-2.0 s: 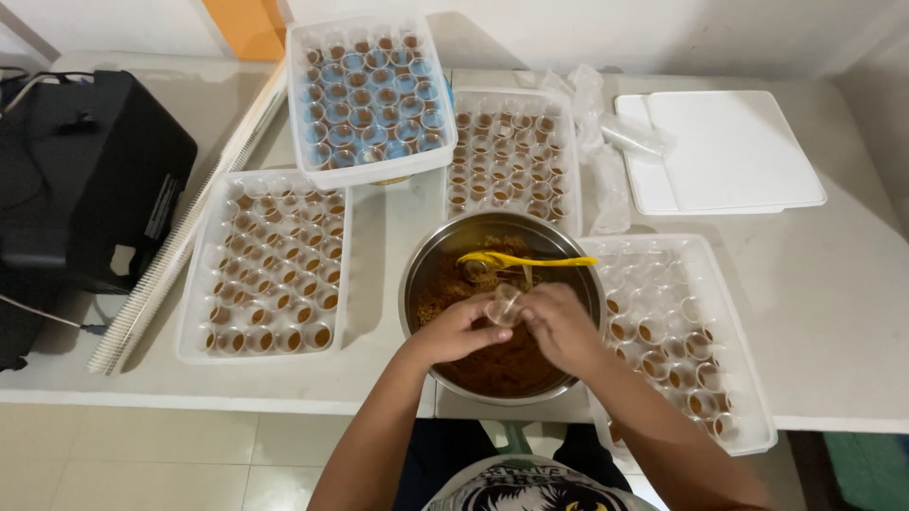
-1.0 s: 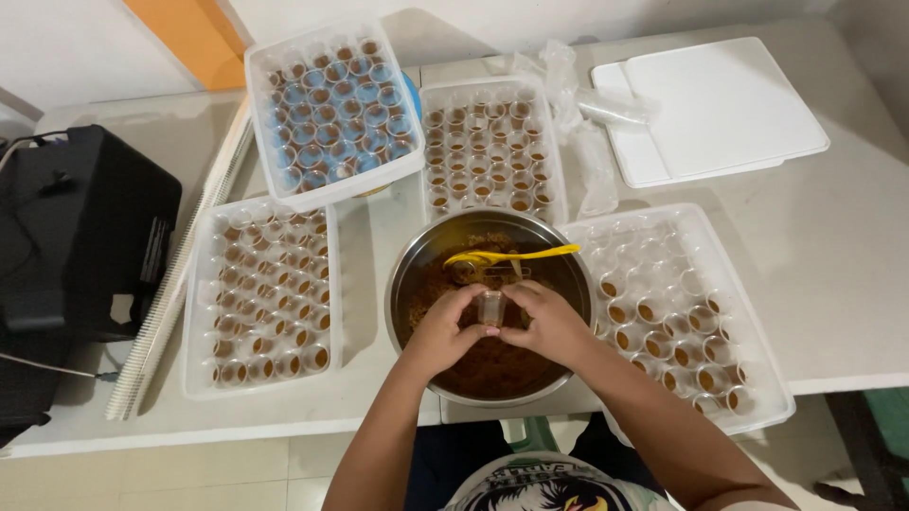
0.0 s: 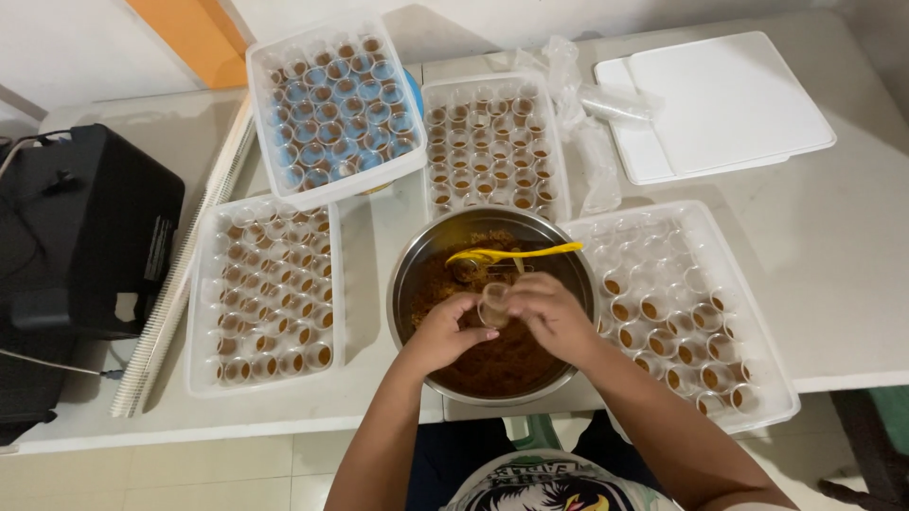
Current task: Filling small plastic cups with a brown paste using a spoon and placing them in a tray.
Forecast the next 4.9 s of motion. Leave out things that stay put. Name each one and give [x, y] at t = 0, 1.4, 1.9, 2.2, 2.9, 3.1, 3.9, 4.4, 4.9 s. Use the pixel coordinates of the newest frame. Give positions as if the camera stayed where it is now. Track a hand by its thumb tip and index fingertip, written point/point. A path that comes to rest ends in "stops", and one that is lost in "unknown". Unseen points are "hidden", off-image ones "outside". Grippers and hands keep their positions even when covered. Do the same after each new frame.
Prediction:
metal spoon: [518, 265] [518, 265] [518, 265] [518, 265] [518, 265] [509, 278] [510, 304] [508, 300] [530, 284]
small paste-smeared plastic cup: [496, 298] [455, 275] [458, 278] [457, 276] [479, 281] [455, 270] [436, 266] stops
small clear plastic cup: [493, 314] [595, 298] [592, 298] [592, 298] hidden hidden hidden hidden hidden
small clear plastic cup: hidden hidden [668, 280] [659, 277] [506, 303] [468, 289] [452, 283] stops
left hand: [497, 334]/[497, 304] [465, 301]/[467, 285] [466, 301]/[470, 288] [467, 301]/[471, 288] [502, 327]/[500, 291] [487, 308]/[477, 281] [473, 298]/[462, 274] stops
right hand: [512, 317]/[503, 313] [603, 305]/[590, 297] [663, 281]/[656, 272] [643, 293]/[647, 294] [533, 314]/[525, 306] [506, 291]/[500, 281] [531, 306]/[520, 302] [540, 296]/[528, 288] [561, 278]/[556, 275]

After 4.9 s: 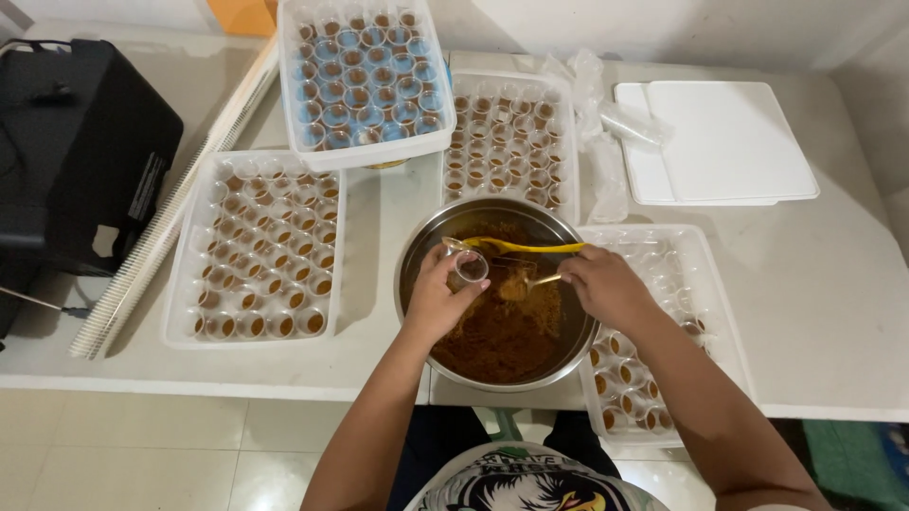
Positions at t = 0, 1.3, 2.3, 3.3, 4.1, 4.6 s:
metal spoon: [534, 282] [562, 260] [559, 273] stops
small paste-smeared plastic cup: [453, 248] [487, 256] [500, 296] [501, 293] [522, 270] [489, 271]
small clear plastic cup: [470, 268] [486, 291] [499, 312] [498, 307] [497, 315] [508, 289]
left hand: [485, 284]/[474, 256] [502, 313]/[502, 279] [504, 333]/[500, 277] [499, 322]/[504, 279] [498, 334]/[510, 301] [486, 315]/[490, 285]
right hand: [570, 281]/[564, 278] [580, 270]/[573, 263] [499, 334]/[508, 294] [502, 325]/[512, 281] [533, 281]/[527, 271] [536, 304]/[530, 297]

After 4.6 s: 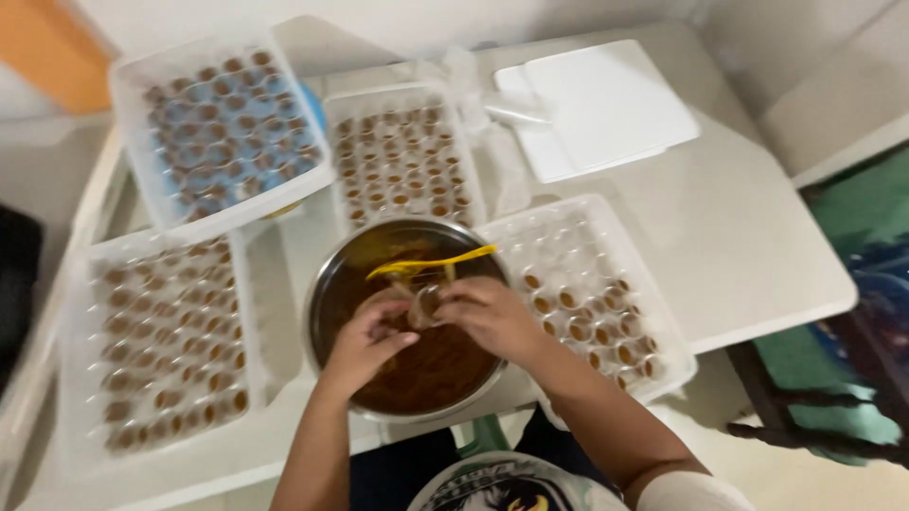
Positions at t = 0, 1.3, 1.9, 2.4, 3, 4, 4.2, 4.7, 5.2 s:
metal spoon: [450, 274] [450, 274] [450, 274] [450, 274] [450, 325] [396, 316] [345, 334] [418, 298] [430, 301]
small paste-smeared plastic cup: [402, 294] [390, 294] [383, 285] [397, 307] [415, 335] [415, 335] [415, 335] [415, 335] [417, 320]
small clear plastic cup: [428, 305] [554, 276] stops
small clear plastic cup: hidden [582, 265] [433, 292] [377, 310] [377, 316] [391, 306] [392, 308] [371, 309] [374, 299]
left hand: [412, 338]/[410, 306] [385, 318]/[390, 309] [378, 298]/[392, 295] [355, 285]/[384, 293] [356, 283]/[384, 292] [370, 283]/[385, 289] [370, 284]/[391, 286] [343, 280]/[373, 302] [346, 280]/[376, 293]
right hand: [457, 312]/[447, 308] [578, 275]/[577, 272] [456, 308]/[452, 300] [397, 326]/[398, 308] [470, 285]/[469, 280] [471, 284]/[462, 276] [427, 300]/[413, 291] [476, 277]/[463, 260] [437, 310]/[440, 301]

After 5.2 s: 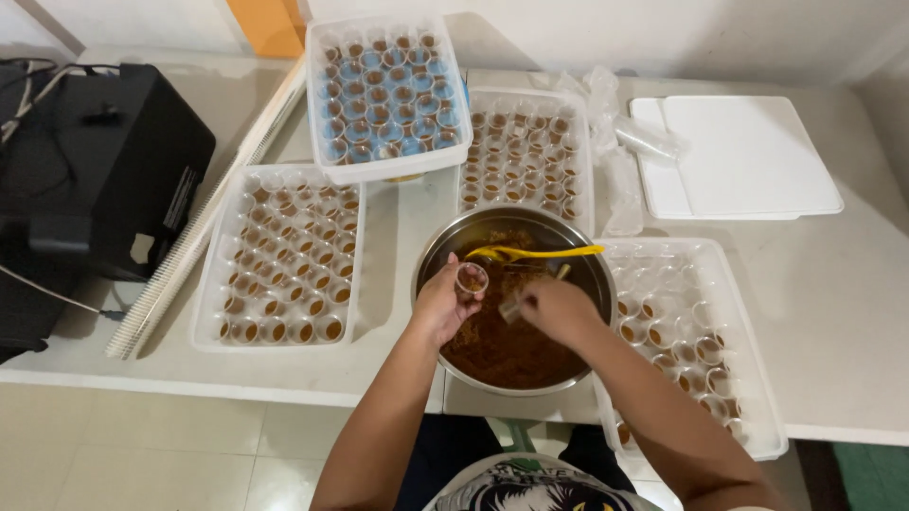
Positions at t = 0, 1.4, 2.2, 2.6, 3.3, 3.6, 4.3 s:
small paste-smeared plastic cup: [513, 308] [491, 295] [515, 284] [514, 283] [508, 279] [545, 253] [493, 272]
small clear plastic cup: [472, 280] [492, 306] [509, 300] [506, 298] [491, 292] [504, 297] [610, 287]
left hand: [452, 255]/[475, 274] [485, 281]/[500, 281] [509, 315]/[503, 268] [507, 312]/[504, 269] [502, 308]/[502, 279] [506, 317]/[510, 285] [490, 314]/[494, 291]
right hand: [524, 307]/[528, 301] [488, 327]/[485, 285] [510, 317]/[514, 266] [511, 316]/[515, 269] [515, 302]/[509, 290] [548, 272]/[543, 264] [609, 286]/[606, 294]

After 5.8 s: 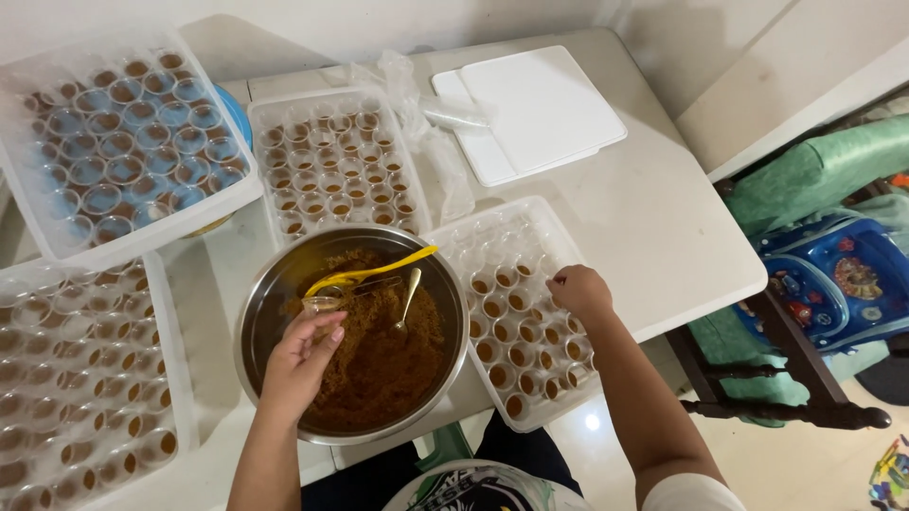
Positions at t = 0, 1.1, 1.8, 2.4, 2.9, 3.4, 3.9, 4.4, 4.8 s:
metal spoon: [406, 304] [386, 326] [363, 346] [370, 343] [304, 330] [293, 354] [276, 327] [290, 356] [317, 352]
small paste-smeared plastic cup: [321, 307] [316, 298] [302, 296] [298, 294] [322, 297] [324, 290] [330, 295] [323, 291] [331, 293]
small clear plastic cup: [555, 282] [343, 318] [333, 312] [333, 308] [349, 315] [350, 318] [341, 315] [353, 317] [360, 324]
left hand: [341, 333]/[344, 317] [362, 336]/[346, 309] [354, 325]/[337, 298] [351, 322]/[330, 293] [369, 330]/[344, 295] [369, 336]/[351, 301] [351, 327]/[357, 303] [366, 336]/[347, 301] [368, 341]/[353, 307]
right hand: [550, 283]/[556, 287] [406, 284]/[407, 277] [414, 317]/[410, 314] [418, 312]/[416, 310] [387, 297]/[383, 296] [391, 319]/[370, 306] [394, 273]/[394, 266] [394, 326]/[370, 311] [396, 316]/[394, 312]

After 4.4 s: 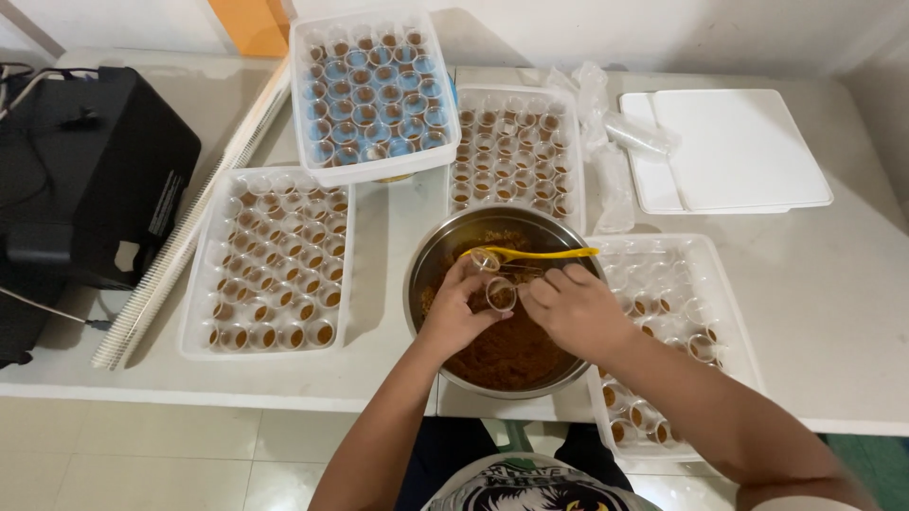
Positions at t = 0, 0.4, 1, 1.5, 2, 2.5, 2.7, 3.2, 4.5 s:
metal spoon: [514, 290] [518, 299] [567, 293] hidden hidden hidden hidden hidden hidden
small paste-smeared plastic cup: [483, 263] [489, 266] [494, 266] [530, 273] [507, 303] [510, 304] [510, 305] [512, 301] [514, 289]
small clear plastic cup: [500, 294] [504, 302] [501, 306] [507, 311] [504, 316] [507, 319] [507, 320] [510, 315] [517, 324]
left hand: [507, 314]/[499, 279] [507, 320]/[503, 285] [509, 328]/[510, 293] [513, 337]/[522, 316] [513, 322]/[521, 307] [509, 332]/[507, 283] [513, 335]/[513, 287] [514, 332]/[515, 285] [519, 352]/[532, 317]
right hand: [544, 311]/[527, 291] [544, 305]/[542, 301] [594, 298]/[580, 290] [553, 288]/[547, 273] [504, 333]/[516, 298] [515, 338]/[525, 293] [513, 338]/[524, 293] [514, 334]/[526, 292] [529, 308]/[523, 293]

